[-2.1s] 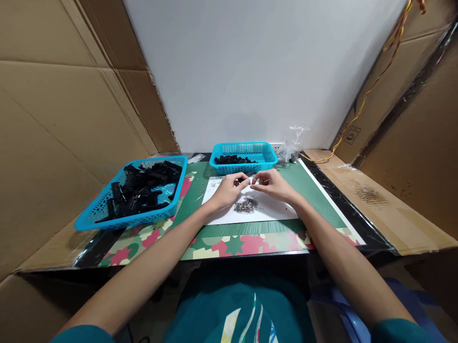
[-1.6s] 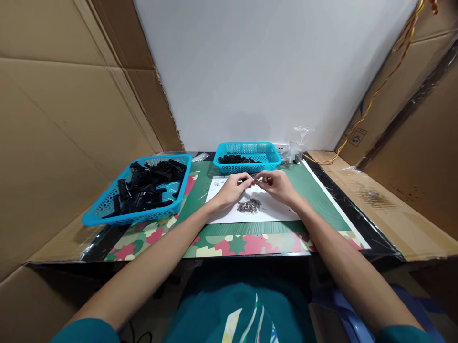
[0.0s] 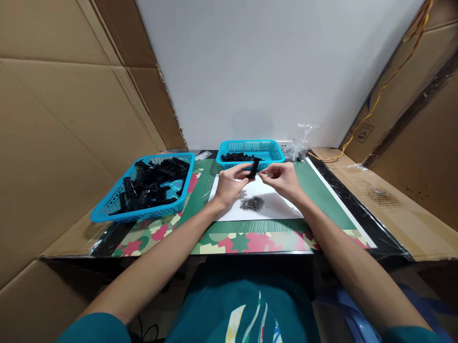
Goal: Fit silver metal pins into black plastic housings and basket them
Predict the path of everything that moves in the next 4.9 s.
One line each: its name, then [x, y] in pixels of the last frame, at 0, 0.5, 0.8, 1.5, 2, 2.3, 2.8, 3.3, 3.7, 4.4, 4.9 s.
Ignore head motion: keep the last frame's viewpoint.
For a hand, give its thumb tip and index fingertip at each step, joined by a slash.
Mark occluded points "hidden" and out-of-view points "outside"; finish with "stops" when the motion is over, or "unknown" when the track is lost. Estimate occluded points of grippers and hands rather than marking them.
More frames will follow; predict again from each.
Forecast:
black plastic housing: [255, 169] [255, 171] [256, 173] [260, 183] [257, 187] [256, 185] [254, 185] [242, 173] [234, 168] [244, 172] [247, 171]
left hand: [252, 178]/[253, 166] [249, 179]/[253, 171] [249, 181]/[255, 175] [257, 185]/[260, 182] [258, 190]/[259, 188] [259, 189]/[260, 189] [257, 190]/[260, 190] [251, 171]/[248, 172] [242, 167]/[239, 165] [251, 175]/[252, 176] [253, 177]/[254, 179]
right hand: [259, 175]/[261, 178] [258, 183]/[257, 185] [257, 186]/[255, 187] [265, 165]/[259, 169] [255, 172]/[260, 178] [252, 173]/[260, 180] [252, 176]/[259, 182] [283, 156]/[281, 161] [263, 193]/[262, 195] [263, 188]/[261, 191] [261, 186]/[261, 189]

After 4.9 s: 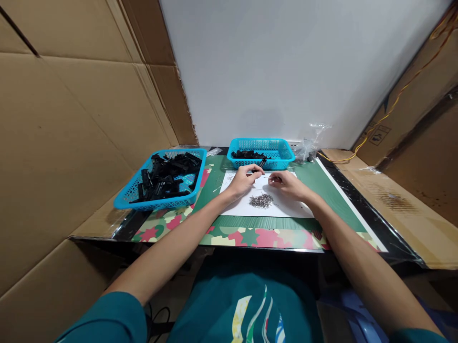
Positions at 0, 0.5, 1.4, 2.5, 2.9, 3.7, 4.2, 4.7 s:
black plastic housing: [258, 168] [263, 174] [263, 175] [265, 166] stops
left hand: [263, 173]/[264, 176] [270, 178]/[267, 181] [263, 181]/[262, 185] [264, 173]/[266, 177] [265, 173]/[266, 178] [270, 176]/[272, 179] [272, 176]/[272, 177] [269, 175]/[268, 178]
right hand: [271, 183]/[270, 186] [268, 176]/[269, 178] [268, 182]/[269, 187] [290, 178]/[289, 179] [287, 175]/[291, 180] [276, 176]/[280, 177] [268, 171]/[273, 175] [267, 175]/[271, 177]

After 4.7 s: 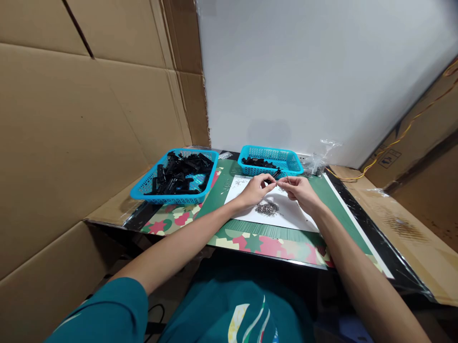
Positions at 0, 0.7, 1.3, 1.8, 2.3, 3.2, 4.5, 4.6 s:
black plastic housing: [275, 176] [276, 191] [278, 195] [278, 195] [278, 192] [279, 193] [276, 191] [275, 191]
left hand: [278, 183]/[276, 186] [279, 198]/[282, 192] [281, 201]/[281, 203] [281, 204]/[281, 204] [282, 198]/[280, 202] [281, 198]/[281, 202] [279, 192]/[273, 199] [279, 191]/[274, 199]
right hand: [276, 183]/[279, 185] [287, 193]/[293, 194] [285, 198]/[289, 198] [286, 197]/[289, 198] [284, 193]/[286, 193] [282, 195]/[286, 196] [280, 177]/[287, 184] [279, 177]/[287, 185]

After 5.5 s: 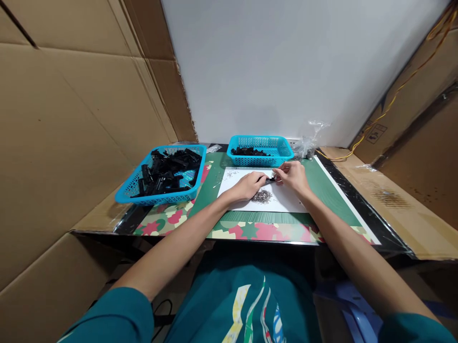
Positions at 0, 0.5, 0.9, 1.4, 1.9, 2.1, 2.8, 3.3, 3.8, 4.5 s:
black plastic housing: [268, 180] [266, 166] [258, 136] [259, 150] hidden hidden hidden hidden hidden hidden
left hand: [268, 177]/[267, 186] [269, 166]/[272, 167] [265, 138]/[259, 143] [266, 145]/[253, 153] [223, 136]/[219, 140] [194, 144]/[193, 146] [187, 162]/[185, 159] [183, 154]/[180, 155] [193, 171]/[183, 170] [177, 166]/[177, 169]
right hand: [268, 166]/[276, 174] [285, 152]/[286, 163] [277, 159]/[281, 168] [280, 157]/[280, 167] [292, 166]/[285, 169] [288, 170]/[283, 173] [287, 173]/[290, 173] [283, 176]/[284, 177] [282, 182]/[282, 183] [279, 187]/[282, 187]

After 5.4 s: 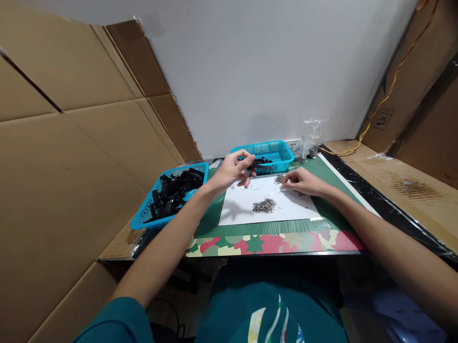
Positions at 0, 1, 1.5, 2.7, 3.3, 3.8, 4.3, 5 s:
black plastic housing: [250, 167] [262, 178] [257, 175] [261, 185] [263, 179] [265, 178] [272, 180] [276, 191]
left hand: [257, 155]/[249, 162] [259, 172]/[265, 175] [261, 178]/[266, 177] [270, 176]/[268, 183] [272, 178]/[271, 180] [273, 180]/[272, 181] [272, 184]/[278, 181] [280, 196]/[282, 193]
right hand: [281, 186]/[284, 189] [276, 190]/[277, 192] [274, 191]/[277, 193] [268, 178]/[269, 180] [272, 176]/[275, 179] [272, 180]/[274, 182] [282, 181]/[288, 182] [285, 189]/[290, 189]

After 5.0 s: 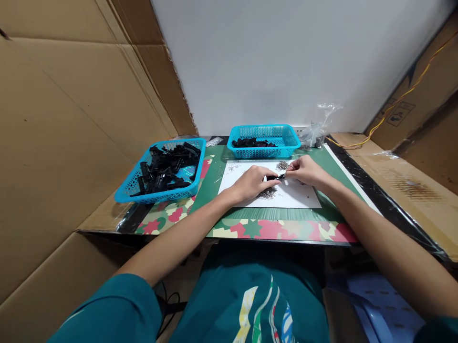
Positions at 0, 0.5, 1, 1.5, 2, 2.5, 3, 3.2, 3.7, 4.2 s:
black plastic housing: [276, 177] [276, 178] [275, 178] [275, 177] [275, 177] [271, 166] [257, 158] [261, 160] [270, 163] [272, 165]
left hand: [280, 183]/[282, 180] [280, 182]/[282, 180] [280, 182]/[281, 179] [279, 182]/[281, 180] [279, 181]/[282, 181] [274, 167]/[275, 166] [264, 157]/[264, 159] [265, 159]/[266, 161] [272, 163]/[274, 164] [273, 168]/[278, 169]
right hand: [285, 176]/[291, 178] [284, 177]/[289, 180] [285, 166]/[289, 172] [278, 166]/[288, 167] [277, 168]/[287, 169] [286, 156]/[288, 159] [284, 176]/[286, 176] [285, 177]/[286, 179] [277, 177]/[284, 180] [276, 173]/[282, 177]

